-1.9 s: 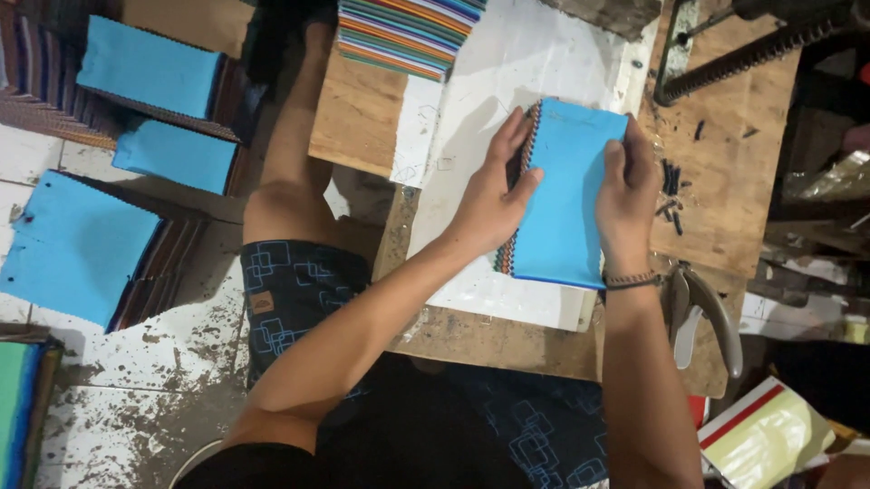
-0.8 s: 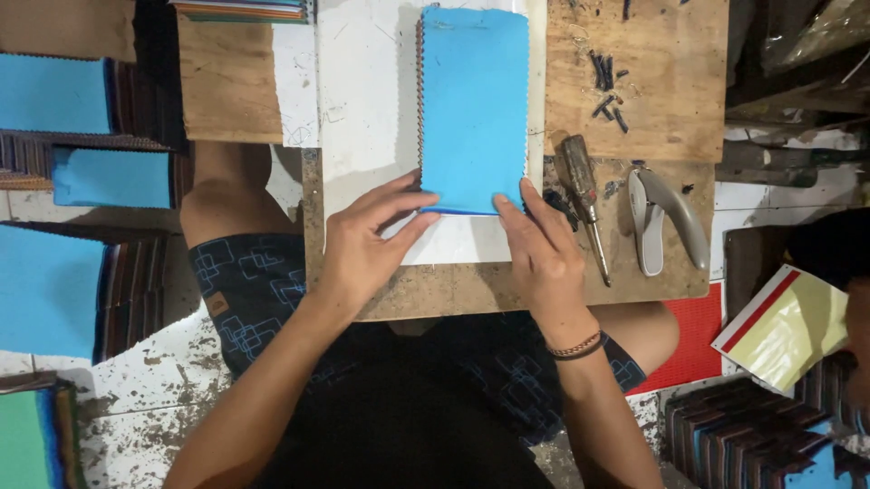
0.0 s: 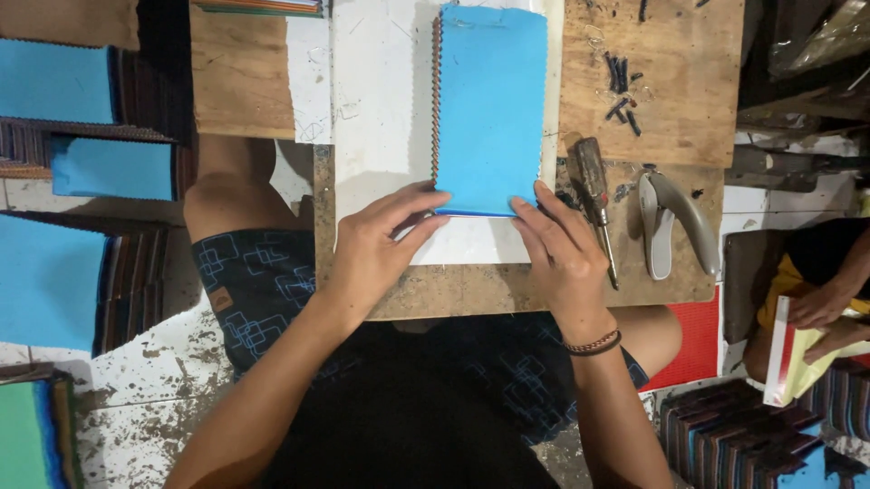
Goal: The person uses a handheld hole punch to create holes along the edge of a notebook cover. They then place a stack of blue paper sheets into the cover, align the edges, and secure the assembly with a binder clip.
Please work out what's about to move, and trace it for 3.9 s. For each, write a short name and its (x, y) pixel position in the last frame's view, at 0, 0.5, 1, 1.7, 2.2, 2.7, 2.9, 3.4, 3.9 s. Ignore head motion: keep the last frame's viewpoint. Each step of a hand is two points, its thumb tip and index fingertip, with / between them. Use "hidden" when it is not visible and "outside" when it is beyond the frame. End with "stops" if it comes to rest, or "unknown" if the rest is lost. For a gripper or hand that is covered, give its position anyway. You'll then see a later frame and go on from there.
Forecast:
left hand: (446, 225)/(448, 193) (445, 229)/(426, 179) (444, 225)/(440, 185) (442, 213)/(441, 195) (435, 208)/(435, 186) (445, 229)/(431, 173) stops
right hand: (517, 217)/(513, 198) (470, 215)/(470, 208) (469, 214)/(469, 199) (486, 211)/(488, 188) (487, 208)/(485, 184) (507, 207)/(485, 182) (503, 205)/(478, 184) (477, 216)/(478, 185) (484, 211)/(484, 181)

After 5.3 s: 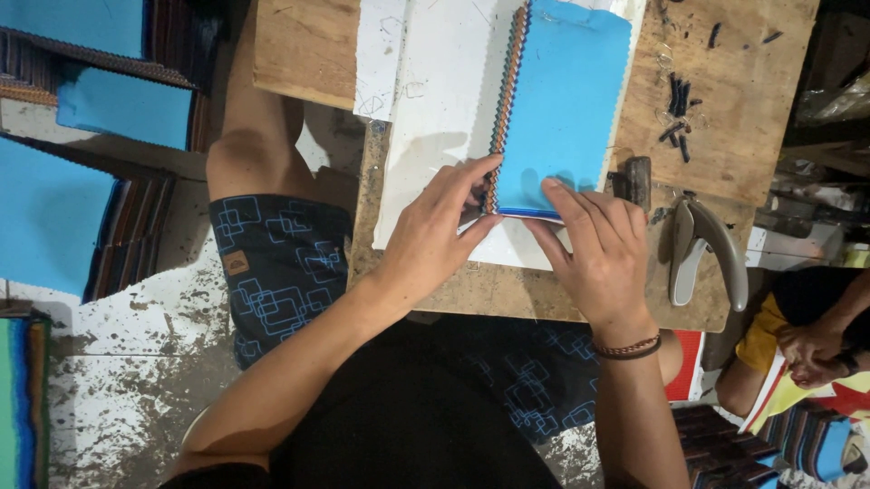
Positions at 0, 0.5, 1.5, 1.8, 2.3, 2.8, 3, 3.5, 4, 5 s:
stack of swatch sheets with blue top: (561, 111) (560, 111) (562, 113) (570, 114) (593, 114) (588, 115) (589, 113) (569, 112) stops
left hand: (494, 222)/(495, 158) (502, 221)/(495, 155) (499, 217)/(512, 196) (504, 223)/(518, 200) (586, 189)/(537, 110) (576, 172)/(534, 105) (559, 183)/(543, 122) (502, 217)/(514, 203) (508, 224)/(520, 193) (495, 252)/(506, 238)
right hand: (528, 215)/(549, 182) (547, 207)/(547, 177) (569, 232)/(573, 205) (566, 227)/(575, 207) (637, 208)/(619, 168) (594, 217)/(615, 167) (605, 214)/(621, 166) (550, 221)/(556, 214) (560, 228)/(579, 203) (549, 223)/(559, 207)

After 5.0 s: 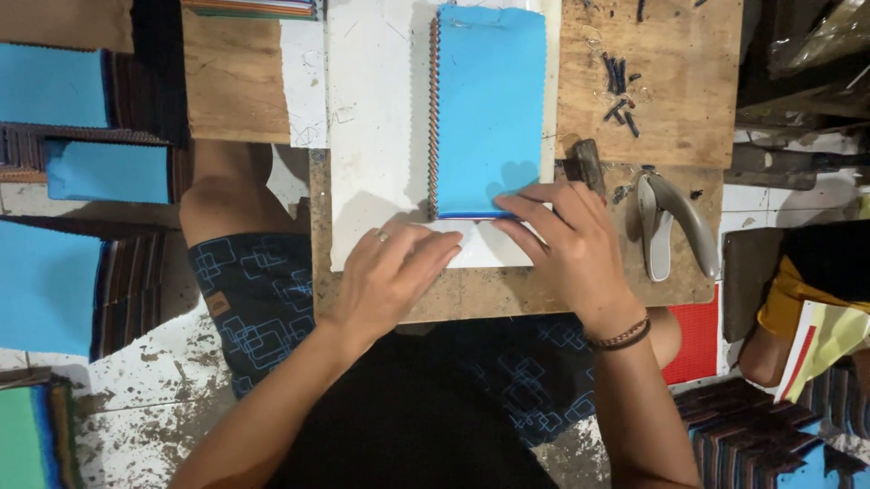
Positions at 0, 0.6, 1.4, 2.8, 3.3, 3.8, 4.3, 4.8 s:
black binder clip: (571, 214) (571, 214) (571, 214) (571, 214) (586, 227) (461, 245) (497, 245) (451, 246)
left hand: (451, 256)/(458, 241) (452, 248)/(463, 222) (453, 229)/(449, 209) (457, 213)/(444, 235) (451, 211)/(443, 237) (449, 214)/(441, 236) (456, 207)/(449, 232) (451, 208)/(440, 237)
right hand: (495, 221)/(499, 204) (498, 193)/(502, 178) (506, 116)/(514, 83) (623, 199)/(629, 182) (600, 240)/(601, 231) (485, 274)/(459, 267) (528, 241)/(444, 259) (438, 274)/(433, 275)

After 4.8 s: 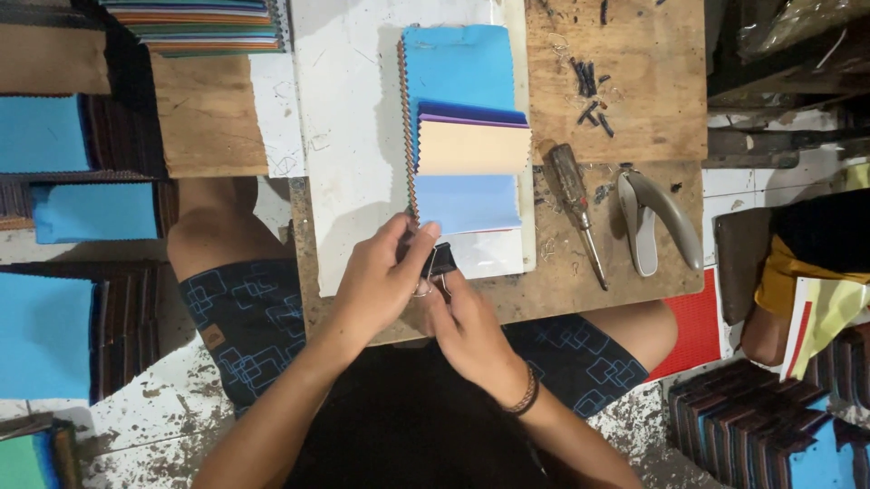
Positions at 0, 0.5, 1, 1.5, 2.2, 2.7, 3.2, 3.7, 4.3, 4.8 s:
black binder clip: (439, 261) (437, 260) (436, 268) (433, 256) (431, 260) (448, 244) (468, 225) (468, 226) (475, 237) (475, 237)
left hand: (433, 227)/(426, 255) (442, 228)/(431, 250) (441, 225)/(416, 243) (434, 221)/(419, 247) (435, 221)/(421, 249) (437, 219)/(419, 247) (439, 222)/(424, 244) (441, 222)/(424, 242) (473, 166)/(431, 81) (434, 179)/(395, 127)
right hand: (428, 291)/(424, 291) (443, 281)/(424, 307) (452, 290)/(436, 316) (449, 277)/(438, 306) (451, 277)/(436, 309) (469, 261)/(450, 293) (485, 250)/(456, 276) (488, 243)/(451, 271) (534, 163)/(551, 128) (535, 183)/(529, 145)

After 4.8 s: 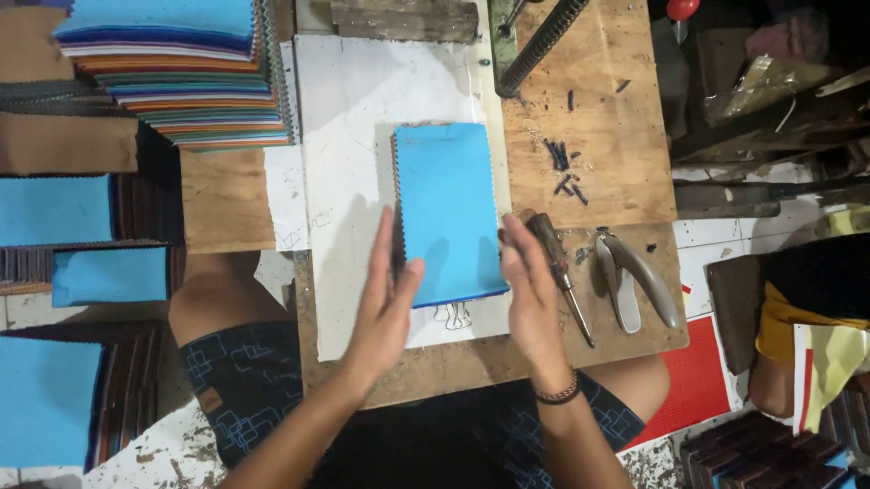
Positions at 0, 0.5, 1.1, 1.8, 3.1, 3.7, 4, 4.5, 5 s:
stack of swatch sheets with blue top: (450, 215) (443, 221) (445, 227) (411, 268) (399, 278) (402, 275) stops
black binder clip: (454, 312) (458, 319) (471, 323) (485, 325) stops
grey handheld stapler: (631, 280) (631, 280) (631, 280) hidden (371, 311) (362, 310) (364, 311) (374, 311) (380, 311)
left hand: (416, 256)/(384, 206) (456, 291)/(391, 228) (451, 286)/(389, 228) (361, 321)/(314, 274) (328, 308)/(327, 277) (331, 305)/(336, 284) (332, 303)/(338, 293) (332, 306)/(341, 293) (325, 306)/(331, 285)
right hand: (510, 252)/(505, 217) (488, 272)/(497, 222) (489, 262)/(498, 220) (565, 248)/(572, 222) (375, 337)/(367, 295) (369, 337)/(360, 295) (367, 335)/(351, 294) (369, 334)/(343, 291) (379, 336)/(353, 291)

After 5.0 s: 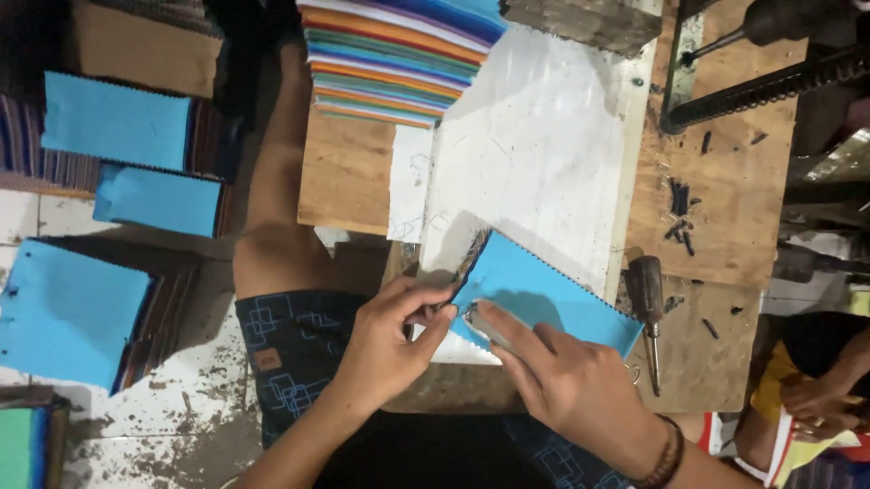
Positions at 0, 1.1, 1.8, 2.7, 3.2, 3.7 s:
stack of swatch sheets with blue top: (541, 302) (534, 307) (540, 305) (545, 311) (530, 320) (531, 310)
grey handheld stapler: (503, 330) (495, 329) (495, 324) (507, 326) (566, 298) (499, 343)
right hand: (496, 356)/(485, 306) (476, 360)/(478, 314) (491, 346)/(487, 312) (487, 364)/(494, 308) (558, 307)/(571, 280) (485, 370)/(488, 324)

